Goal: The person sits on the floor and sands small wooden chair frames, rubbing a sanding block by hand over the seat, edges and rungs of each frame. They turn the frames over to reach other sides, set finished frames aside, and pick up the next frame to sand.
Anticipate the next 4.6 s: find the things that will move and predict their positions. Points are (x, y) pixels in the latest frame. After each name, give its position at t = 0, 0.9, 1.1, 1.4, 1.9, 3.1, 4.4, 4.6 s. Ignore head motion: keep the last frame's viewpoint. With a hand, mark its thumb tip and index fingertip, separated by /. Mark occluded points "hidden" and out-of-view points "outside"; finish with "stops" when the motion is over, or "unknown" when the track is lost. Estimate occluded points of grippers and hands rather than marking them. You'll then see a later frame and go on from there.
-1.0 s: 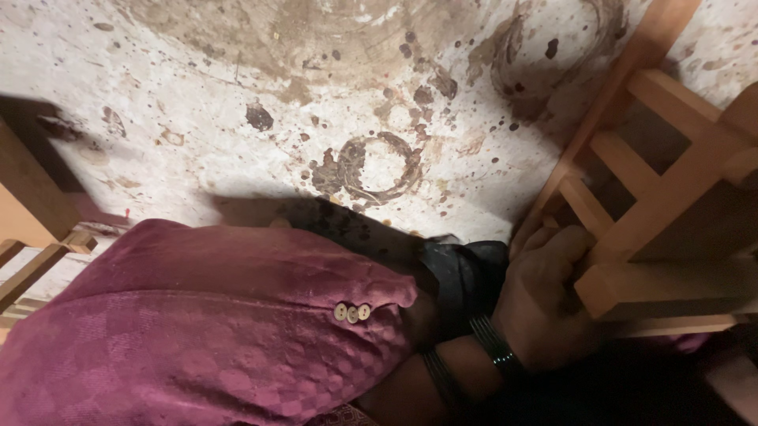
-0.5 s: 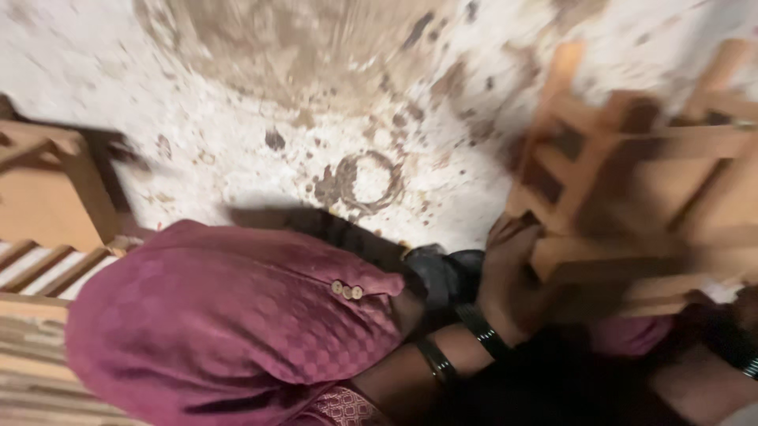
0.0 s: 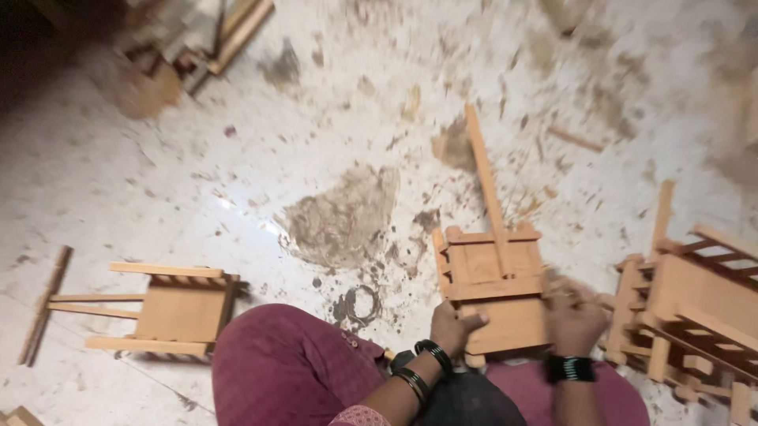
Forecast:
small wooden frame with railed sides and a single long pole: (494, 290) (451, 286) (451, 293) (450, 296) (448, 294) (449, 311) (452, 280) (458, 279)
small sanding block: hidden hidden (430, 332) (486, 323) (472, 317) (467, 162) (458, 263) (433, 261)
left hand: (486, 316)/(478, 300) (437, 285)/(435, 290) (419, 277)/(423, 299) (411, 278)/(423, 291) (403, 273)/(422, 290) (419, 311)/(422, 334) (428, 266)/(432, 295) (427, 265)/(437, 286)
right hand: (558, 284)/(565, 281) (466, 308)/(462, 300) (437, 337)/(433, 329) (487, 328)/(478, 323) (477, 323)/(477, 324) (457, 172)/(473, 142) (467, 267)/(465, 262) (442, 268)/(439, 263)

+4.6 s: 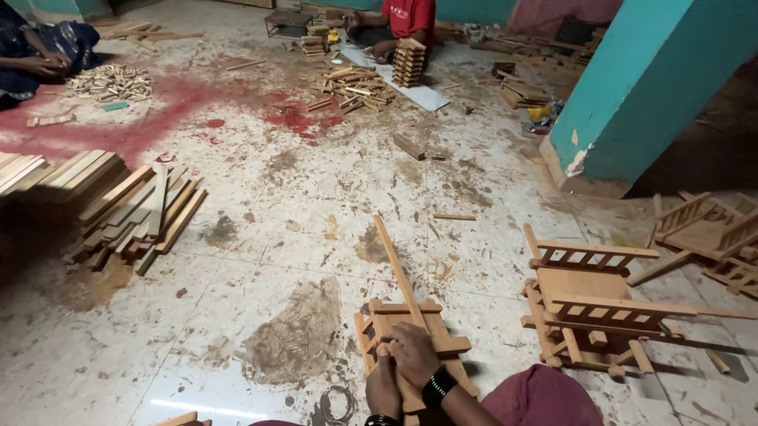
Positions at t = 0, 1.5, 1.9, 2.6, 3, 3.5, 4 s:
small wooden frame with railed sides and a single long pole: (412, 350) (409, 325) (423, 335) (421, 350) (427, 348) stops
small sanding block: (385, 340) hidden hidden hidden (496, 324) (490, 311) (480, 305)
left hand: (382, 346)/(399, 366) (452, 357)/(421, 357) (469, 377)/(441, 372) (357, 347)/(322, 339) (380, 334)/(346, 321) (378, 352)/(375, 348) (381, 345)/(380, 341)
right hand: (394, 343)/(391, 339) (463, 346)/(454, 339) (464, 339)/(458, 340) (446, 351)/(449, 339) (495, 323)/(494, 308) (485, 313)/(491, 300) (483, 310)/(485, 304)

